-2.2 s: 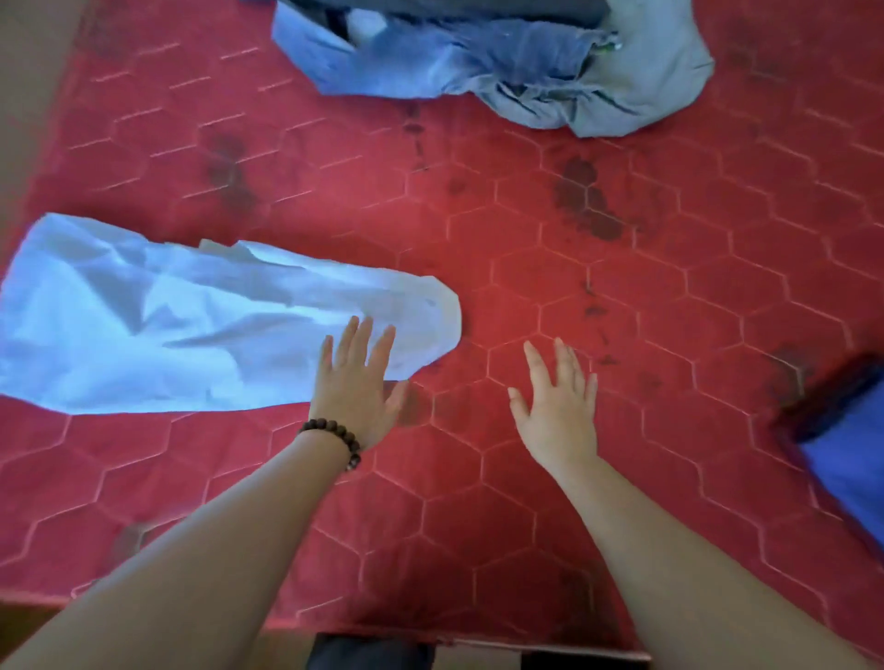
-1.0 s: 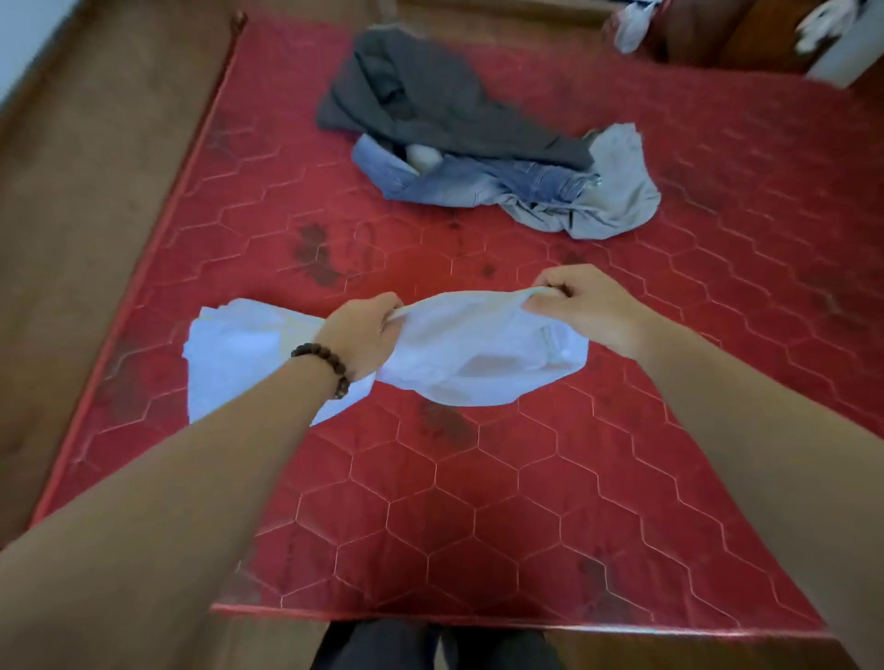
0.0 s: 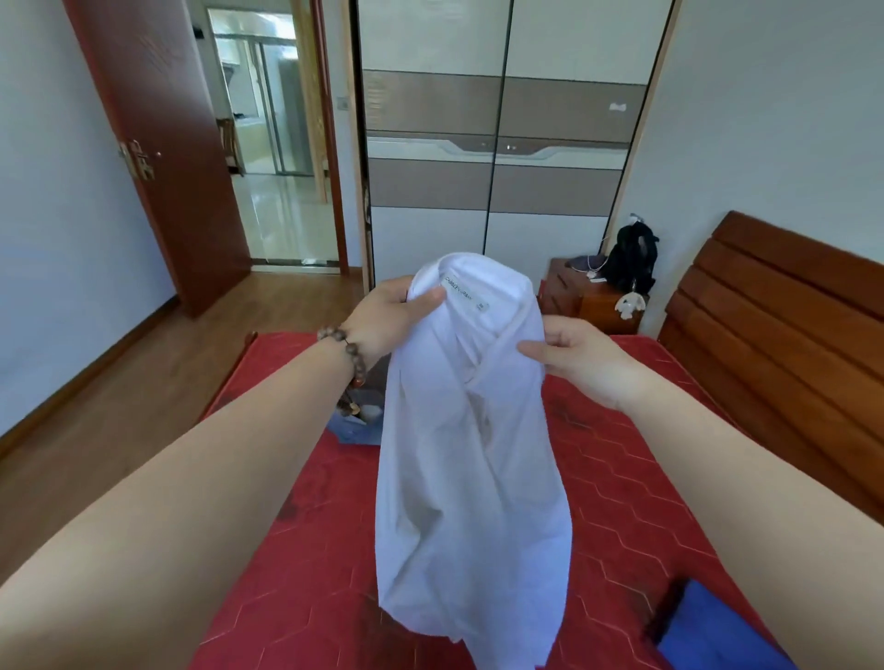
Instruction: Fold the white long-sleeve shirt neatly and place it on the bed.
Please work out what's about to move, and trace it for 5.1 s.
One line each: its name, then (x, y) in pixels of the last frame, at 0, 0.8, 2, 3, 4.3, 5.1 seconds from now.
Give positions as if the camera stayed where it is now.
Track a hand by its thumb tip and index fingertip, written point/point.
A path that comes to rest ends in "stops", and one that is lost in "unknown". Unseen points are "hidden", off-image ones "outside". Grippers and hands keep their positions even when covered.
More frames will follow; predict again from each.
white long-sleeve shirt: (470, 463) (512, 440) (566, 473) (643, 455) (760, 391) (823, 397)
left hand: (441, 290)/(447, 303) (467, 307)/(470, 321) (553, 297)/(571, 305) (637, 212)/(620, 227) (695, 185)/(658, 202) (782, 224)/(735, 223)
right hand: (518, 344)/(505, 342) (602, 299)/(621, 315) (689, 288)/(676, 295) (866, 284)/(859, 299) outside outside

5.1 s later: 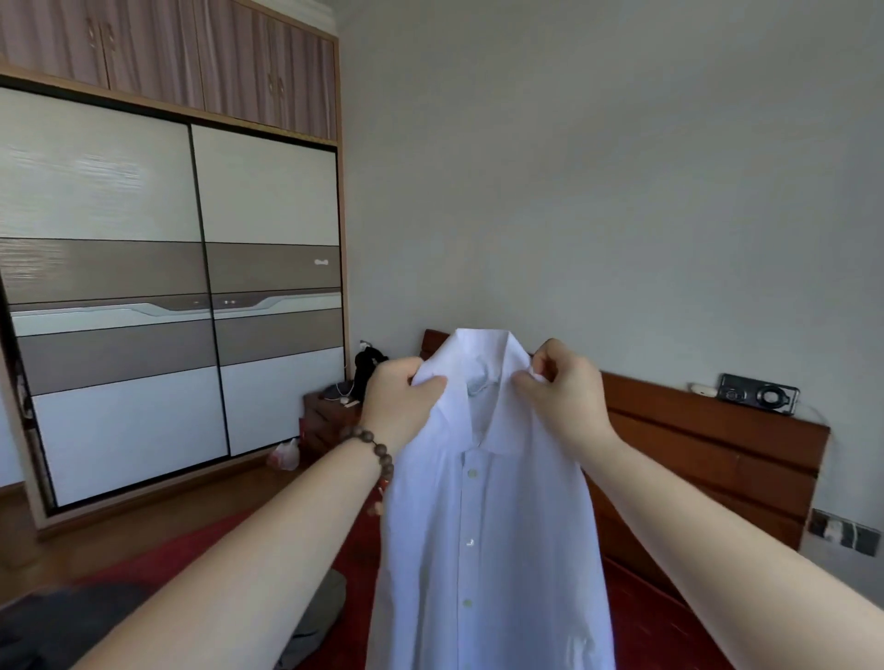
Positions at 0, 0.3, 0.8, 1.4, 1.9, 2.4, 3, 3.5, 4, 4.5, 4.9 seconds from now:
white long-sleeve shirt: (486, 525) (477, 530) (463, 557) (444, 564) (440, 557) (391, 558) (362, 572) (431, 544) (415, 575) (375, 631) outside
left hand: (441, 381)/(414, 392) (487, 377)/(473, 410) (482, 434)/(454, 425) (435, 442)/(433, 434) (412, 434)/(376, 459) (404, 416)/(369, 439) (379, 459)/(338, 473) (398, 488)/(363, 504) (417, 468)/(384, 478) (368, 478)/(374, 483) (336, 591)/(305, 608)
right hand: (522, 379)/(540, 381) (490, 385)/(504, 388) (507, 413)/(482, 357) (480, 392)/(461, 379) (512, 374)/(508, 370) (517, 405)/(490, 383) (465, 396)/(469, 401) (466, 345)/(455, 355) (527, 413)/(527, 412) (507, 453)/(483, 451) (430, 434)/(439, 425)

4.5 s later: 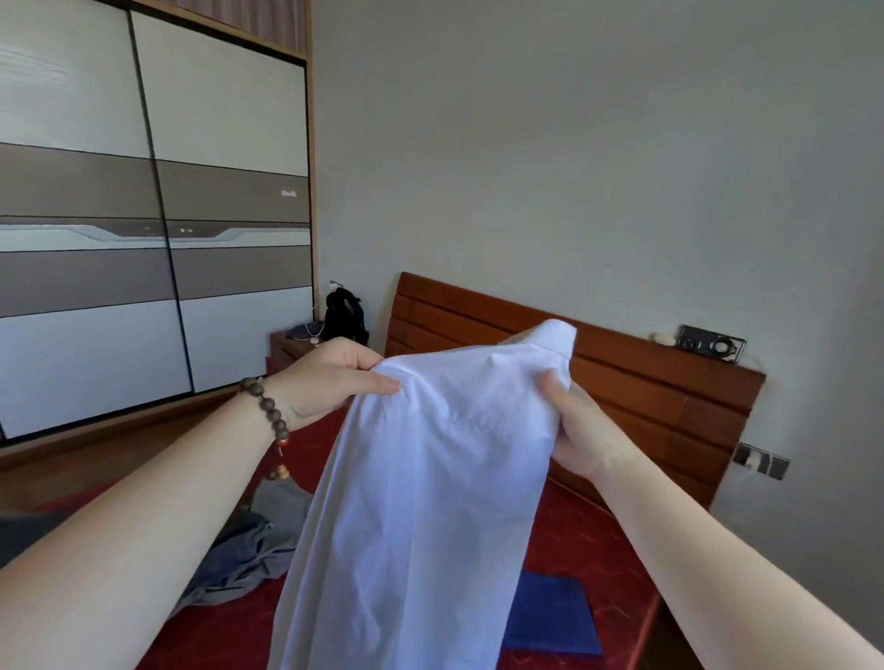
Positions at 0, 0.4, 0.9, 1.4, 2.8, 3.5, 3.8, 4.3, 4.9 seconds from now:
white long-sleeve shirt: (435, 504) (473, 521) (523, 516) outside outside outside outside stops
left hand: (395, 391)/(397, 397) (360, 491)/(332, 506) (415, 565)/(386, 607) outside (275, 605)/(244, 588) (297, 624)/(289, 630) (311, 586)/(288, 573) (355, 616)/(346, 594) outside
right hand: (530, 370)/(496, 373) (464, 348)/(468, 343) (576, 373)/(577, 365) (721, 545)/(686, 512) (399, 530)/(417, 533) (399, 557)/(406, 562) (391, 537)/(407, 524) (370, 579)/(369, 560) (392, 658)/(397, 631)

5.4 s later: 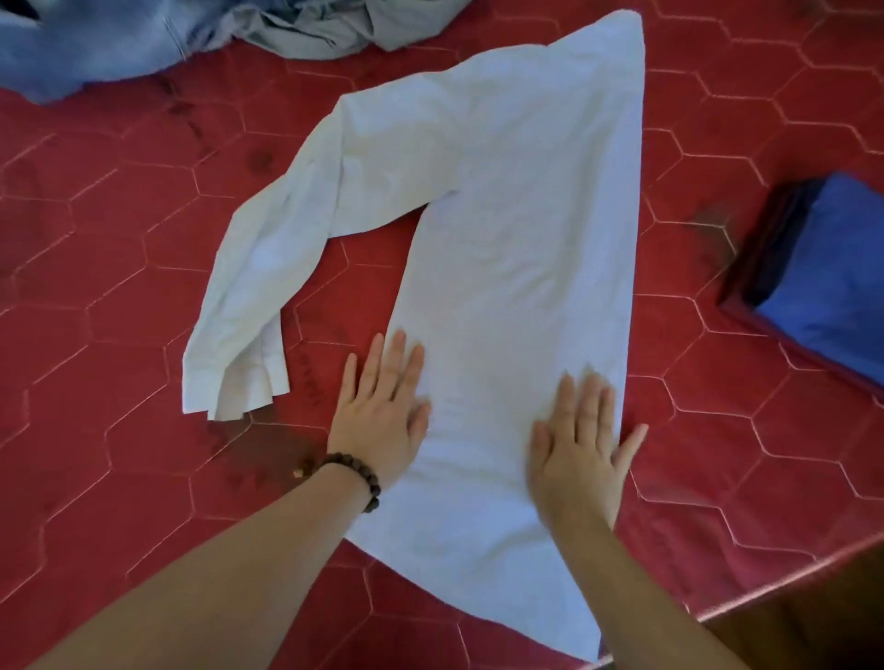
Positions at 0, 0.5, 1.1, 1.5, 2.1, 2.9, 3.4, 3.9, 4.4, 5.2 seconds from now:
white long-sleeve shirt: (504, 311) (507, 292) (523, 304) (523, 304) (523, 304) (523, 304) (537, 282) (523, 304) (487, 240) (508, 229)
left hand: (423, 398)/(414, 347) (391, 470)/(395, 423) (419, 546)/(404, 476) (503, 424)/(508, 368) (529, 242)/(515, 194) (250, 322)/(207, 274) (222, 316)/(219, 313) (167, 276)/(179, 299) (154, 233)/(108, 184) (381, 260)/(360, 220)
right hand: (545, 423)/(571, 380) (558, 511)/(600, 470) (587, 580)/(616, 529) (527, 424)/(541, 380) (543, 228)/(550, 190) (356, 262)/(330, 210) (327, 286)/(301, 290) (500, 235)/(527, 235) (298, 262)/(285, 211) (407, 233)/(400, 199)

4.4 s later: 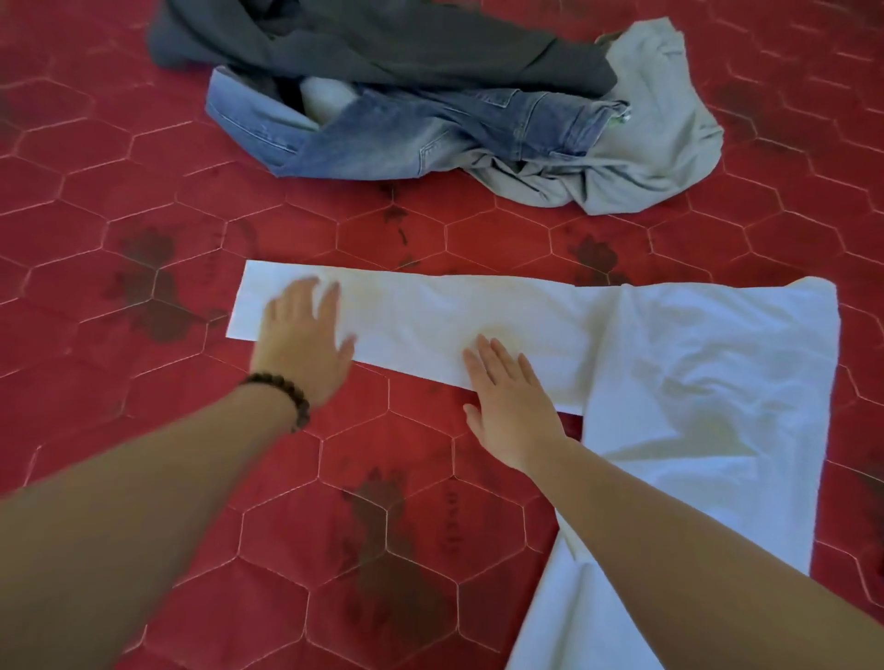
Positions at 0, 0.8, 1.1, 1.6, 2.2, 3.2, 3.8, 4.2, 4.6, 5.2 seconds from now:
white long-sleeve shirt: (677, 449) (706, 451) (662, 497) (654, 464) (611, 404) (644, 449) stops
left hand: (355, 334)/(332, 280) (569, 436)/(545, 379) (604, 470)/(592, 458) (402, 324)/(382, 341) (304, 268)/(295, 273) (373, 301)/(346, 264) (317, 301)/(292, 265) (316, 297)/(296, 266) (325, 299)/(294, 264) (645, 368)/(639, 332)
right hand: (468, 395)/(469, 342) (591, 410)/(586, 369) (668, 490)/(675, 470) (576, 359)/(572, 353) (540, 305)/(559, 306) (507, 326)/(524, 293) (493, 310)/(521, 279) (335, 298)/(346, 264) (555, 328)/(570, 291) (640, 387)/(656, 345)

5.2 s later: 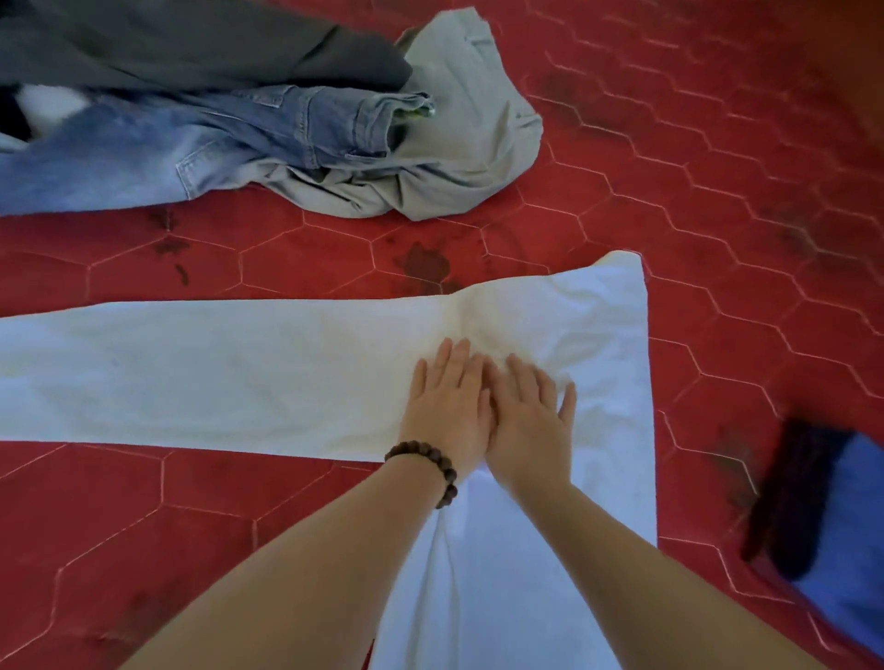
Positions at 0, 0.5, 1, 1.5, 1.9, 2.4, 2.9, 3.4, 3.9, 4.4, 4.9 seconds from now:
white long-sleeve shirt: (490, 477) (490, 477) (490, 477) (490, 477) (490, 477) (490, 477) (490, 477) (161, 401) (280, 445) (499, 501) (519, 503)
left hand: (480, 385)/(474, 344) (488, 401)/(466, 350) (499, 408)/(472, 348) (473, 664)/(475, 584) outside/(370, 657) outside (54, 500)/outside (60, 461)/(20, 406) (7, 460)/outside (271, 394)/(293, 349) (492, 428)/(459, 391)
right hand: (482, 405)/(494, 355) (579, 301)/(593, 261) (561, 371)/(570, 326) (502, 610)/(520, 546) outside/(499, 651) outside (161, 481)/(148, 409) outside outside/(1, 329) (433, 250)/(402, 310) (722, 375)/(718, 395)

